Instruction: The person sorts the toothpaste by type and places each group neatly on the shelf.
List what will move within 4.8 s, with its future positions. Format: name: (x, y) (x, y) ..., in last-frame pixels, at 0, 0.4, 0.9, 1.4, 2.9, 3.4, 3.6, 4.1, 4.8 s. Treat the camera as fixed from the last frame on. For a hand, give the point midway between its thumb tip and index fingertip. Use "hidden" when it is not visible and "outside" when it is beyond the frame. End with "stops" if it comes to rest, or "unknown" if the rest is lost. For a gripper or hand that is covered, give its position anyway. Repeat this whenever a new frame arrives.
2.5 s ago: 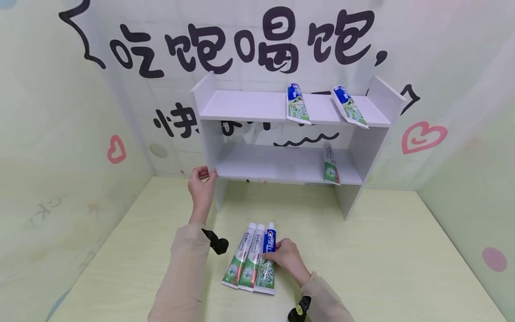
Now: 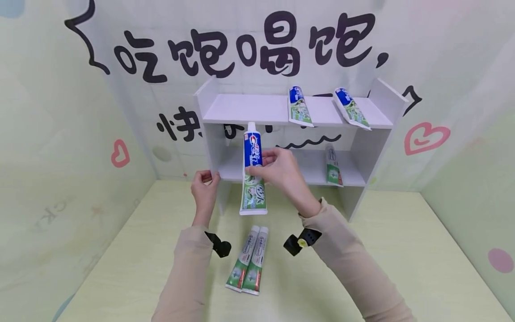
blue and green toothpaste tube: (253, 173) (252, 149) (247, 128) (249, 110) (246, 108) stops
right hand: (245, 164) (245, 142) (242, 120) (243, 101) (240, 96) (246, 114) (245, 120) (238, 122) (252, 172)

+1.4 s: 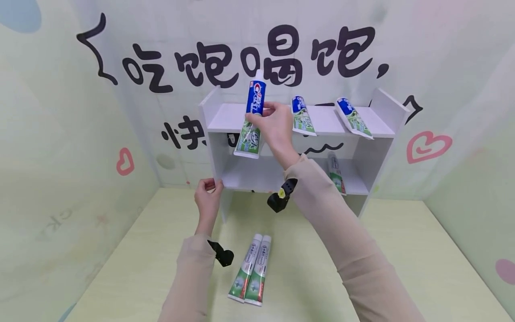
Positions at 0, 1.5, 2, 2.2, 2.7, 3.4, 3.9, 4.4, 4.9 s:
right hand: (247, 110) (244, 105) (250, 122) (249, 128) (242, 131) (255, 179) (260, 209) (260, 231) (259, 250)

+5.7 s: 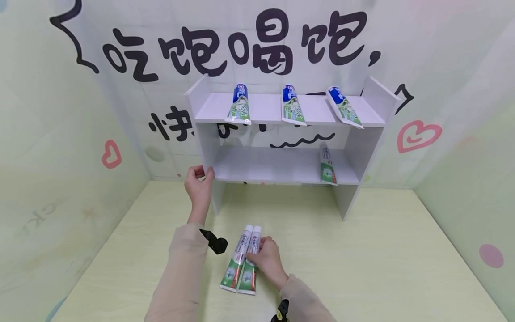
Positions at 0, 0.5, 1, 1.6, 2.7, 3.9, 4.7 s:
white and green toothpaste tube: (251, 261) (252, 262) (263, 248) (277, 219) (285, 178) (285, 166) (286, 166)
right hand: (244, 249) (244, 252) (256, 236) (271, 207) (278, 168) (277, 160) (283, 154)

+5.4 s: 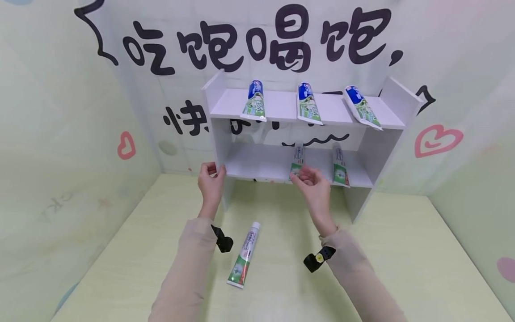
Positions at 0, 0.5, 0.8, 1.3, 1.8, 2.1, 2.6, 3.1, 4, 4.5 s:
white and green toothpaste tube: (245, 256) (245, 256) (245, 256) (245, 256) (245, 256) (245, 256) (245, 255) (245, 255) (245, 255) (250, 238)
right hand: (286, 173) (266, 201) (258, 212) (254, 222) (249, 233) (247, 238) (243, 240) (240, 244) (240, 243) (244, 226)

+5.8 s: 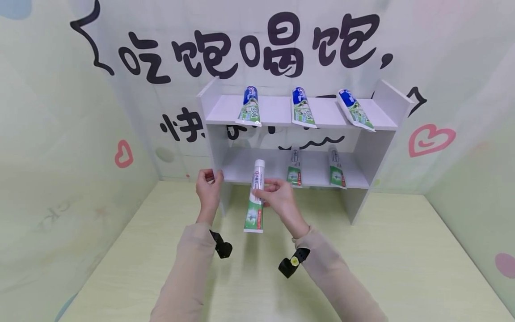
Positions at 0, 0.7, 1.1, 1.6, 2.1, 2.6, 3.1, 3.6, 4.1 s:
white and green toothpaste tube: (256, 197) (257, 181) (257, 179) (255, 175) (256, 172) stops
right hand: (250, 187) (252, 172) (252, 169) (249, 165) (250, 163) (250, 161) (248, 162) (251, 161) (253, 162)

